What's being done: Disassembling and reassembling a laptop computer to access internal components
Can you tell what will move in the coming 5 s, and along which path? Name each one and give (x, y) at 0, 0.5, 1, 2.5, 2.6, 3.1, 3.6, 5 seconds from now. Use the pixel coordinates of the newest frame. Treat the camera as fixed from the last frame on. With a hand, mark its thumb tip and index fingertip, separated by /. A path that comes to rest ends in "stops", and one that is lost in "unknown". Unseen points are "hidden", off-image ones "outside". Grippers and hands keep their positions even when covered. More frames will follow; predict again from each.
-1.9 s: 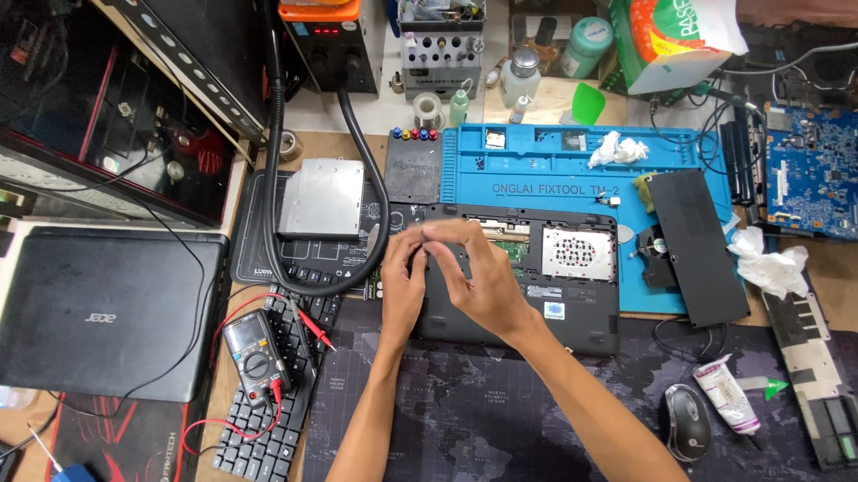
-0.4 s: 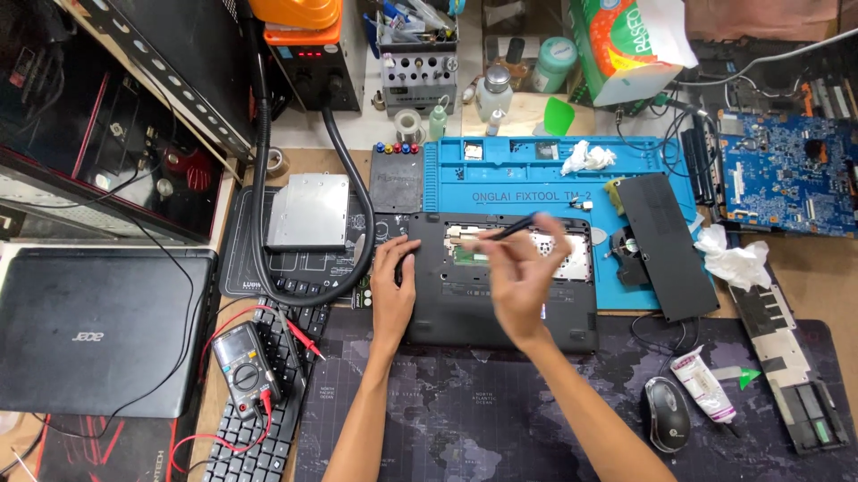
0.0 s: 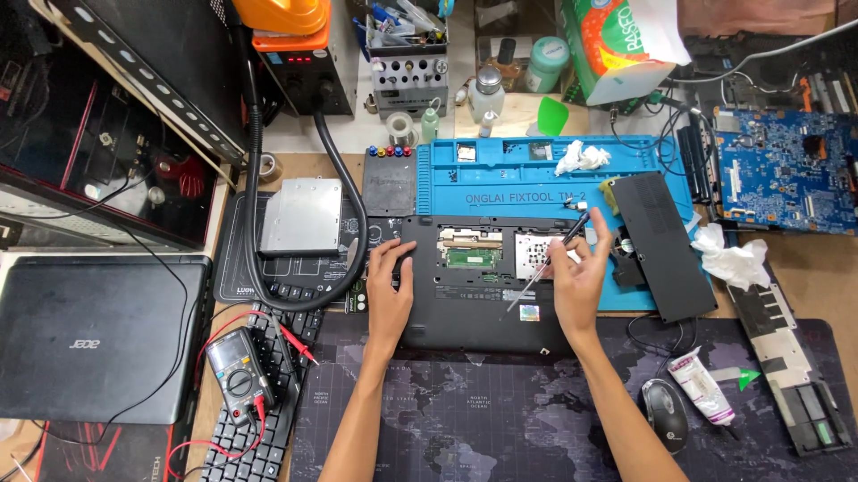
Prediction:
black-handled precision screwdriver: (550, 260) (545, 260) (546, 257) (554, 258) (554, 255) (554, 253) (553, 253) (638, 195)
left hand: (407, 260)/(415, 244) (436, 197)/(438, 192) (443, 172)/(445, 172) (477, 270)/(480, 273) (478, 270)/(483, 271) (483, 276)/(485, 272) (484, 275)/(492, 266) (494, 277)/(490, 256)
right hand: (558, 244)/(597, 211) (551, 247)/(583, 213) (552, 244)/(583, 211) (583, 245)/(620, 227) (584, 245)/(620, 227) (578, 245)/(623, 229) (576, 246)/(621, 231) (649, 191)/(671, 169)

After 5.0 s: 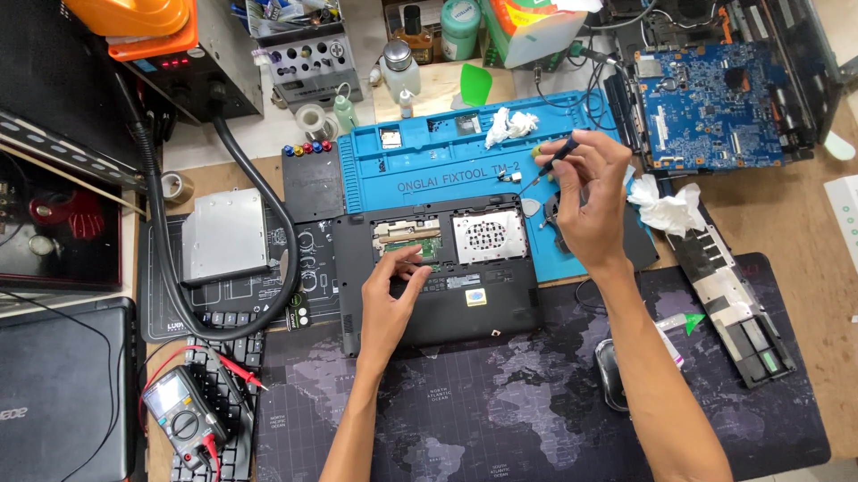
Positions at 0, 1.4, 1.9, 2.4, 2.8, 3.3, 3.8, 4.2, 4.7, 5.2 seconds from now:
black-handled precision screwdriver: (550, 165) (543, 166) (545, 171) (504, 256) (503, 255) (505, 257) (503, 258) (504, 256) (507, 247) (483, 247)
left hand: (426, 269)/(420, 247) (422, 268)/(422, 252) (420, 269)/(424, 256) (373, 184)/(377, 179) (369, 163)/(371, 160) (368, 160)/(371, 154) (363, 160)/(369, 161) (367, 159)/(366, 157) (382, 230)/(381, 231) (406, 272)/(408, 270)
right hand: (561, 159)/(577, 132) (550, 145)/(575, 135) (549, 151)/(578, 129) (536, 234)/(541, 225) (533, 235)/(541, 224) (533, 236)/(541, 225) (531, 235)/(540, 224) (534, 235)/(542, 224) (538, 231)/(547, 222) (516, 235)/(527, 225)

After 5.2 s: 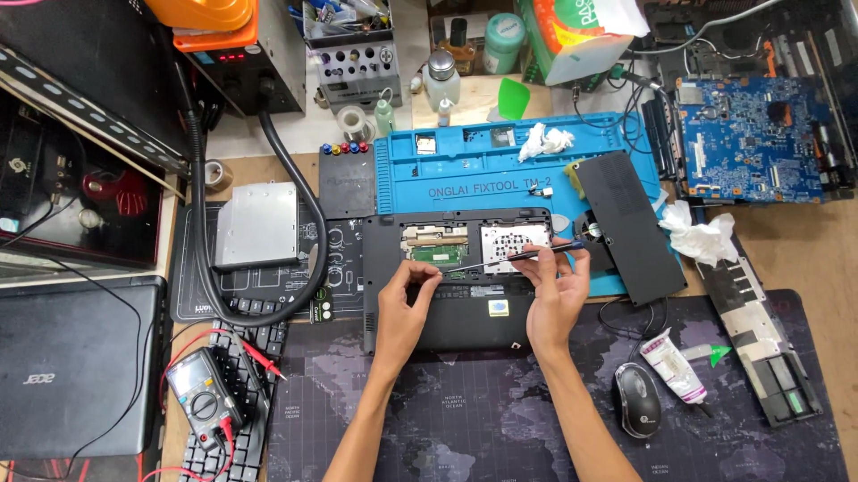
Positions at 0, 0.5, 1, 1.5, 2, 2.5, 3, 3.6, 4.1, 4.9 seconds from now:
black-handled precision screwdriver: (512, 258) (512, 259) (513, 262) (513, 258) (520, 244) (379, 193) (345, 185) (339, 186) (332, 189) (349, 189)
left hand: (435, 276)/(437, 274) (431, 274)/(439, 274) (433, 276)/(441, 276) (427, 270)/(420, 245) (369, 245)/(363, 213) (365, 247)/(342, 208) (364, 245)/(341, 206) (363, 245)/(342, 205) (364, 245)/(348, 206) (365, 246)/(349, 208)
right hand: (547, 250)/(558, 241) (550, 251)/(560, 242) (550, 254)/(560, 249) (548, 250)/(560, 240) (546, 237)/(596, 224) (382, 198)/(391, 172) (346, 188)/(342, 160) (333, 182)/(328, 165) (330, 182)/(322, 165) (348, 189)/(348, 173)

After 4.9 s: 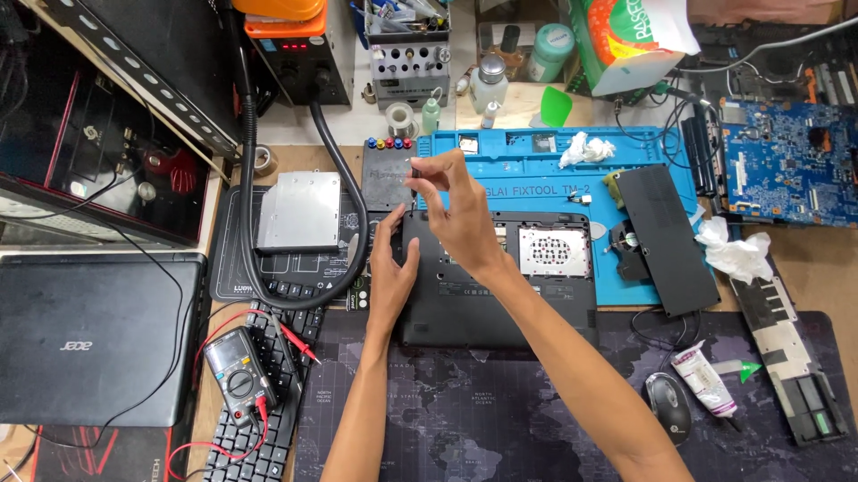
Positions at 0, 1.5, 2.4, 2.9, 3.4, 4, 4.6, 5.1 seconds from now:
black-handled precision screwdriver: (414, 182) (591, 234) (588, 278) (586, 276) (588, 277) (573, 259) (553, 250) (552, 250)
left hand: (414, 240)/(402, 201) (402, 232)/(405, 209) (439, 200)/(440, 191) (444, 168)/(449, 169) (447, 167)/(454, 160) (466, 238)/(467, 253) (481, 264)/(480, 262) (481, 261)/(481, 266)
right hand: (413, 182)/(416, 166) (614, 227)/(659, 225) (619, 273)/(664, 269) (614, 272)/(659, 265) (613, 272)/(659, 265) (605, 252)/(650, 248) (591, 243)/(629, 238) (590, 243)/(626, 238)

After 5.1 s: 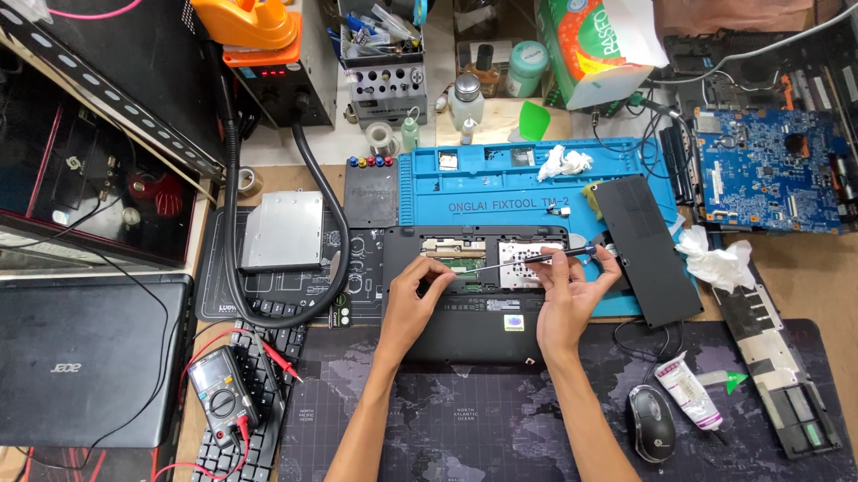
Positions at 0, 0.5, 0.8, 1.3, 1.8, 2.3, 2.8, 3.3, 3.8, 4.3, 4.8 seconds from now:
black-handled precision screwdriver: (526, 261) (528, 264) (529, 257) (511, 202) (497, 197) (498, 192) (496, 199) (494, 191) (493, 192) stops
left hand: (453, 274)/(454, 279) (457, 277)/(455, 279) (463, 279)/(457, 272) (453, 272)/(446, 254) (453, 272)/(449, 256) (453, 272)/(449, 256) (453, 272)/(451, 257) (453, 270)/(451, 259) (452, 270)/(452, 261) (394, 222)/(402, 216) (389, 222)/(400, 219)
right hand: (561, 254)/(598, 248) (562, 256)/(601, 253) (564, 252)/(605, 243) (519, 200)/(543, 177) (503, 193)/(516, 167) (497, 188)/(512, 164) (493, 192)/(512, 174) (500, 180)/(507, 163) (496, 183)/(502, 164) (485, 190)/(502, 175) (484, 186)/(508, 167)

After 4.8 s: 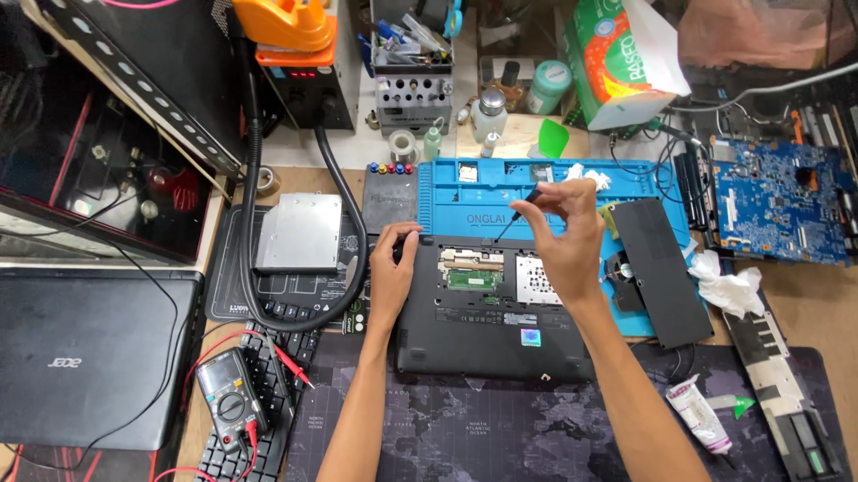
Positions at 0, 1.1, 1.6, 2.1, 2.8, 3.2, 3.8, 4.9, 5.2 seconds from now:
black-handled precision screwdriver: (519, 212) (386, 97) stops
black rectangular laptop access cover: (661, 272) (661, 272) (661, 272) (661, 272) (661, 263) (536, 297) (521, 282) (513, 276) (506, 278)
left hand: (413, 232)/(424, 229) (408, 229)/(421, 226) (414, 232)/(424, 229) (500, 294)/(484, 250) (505, 294)/(482, 248) (466, 285)/(466, 250) (446, 281)/(438, 237) (460, 294)/(450, 242) (472, 286)/(447, 243)
right hand: (518, 203)/(545, 186) (389, 111)/(378, 107) (448, 257)/(444, 239) (503, 306)/(500, 280) (632, 272)/(681, 241) (529, 341)/(539, 279) (577, 280)/(578, 247) (572, 295)/(572, 250) (568, 296)/(564, 253)

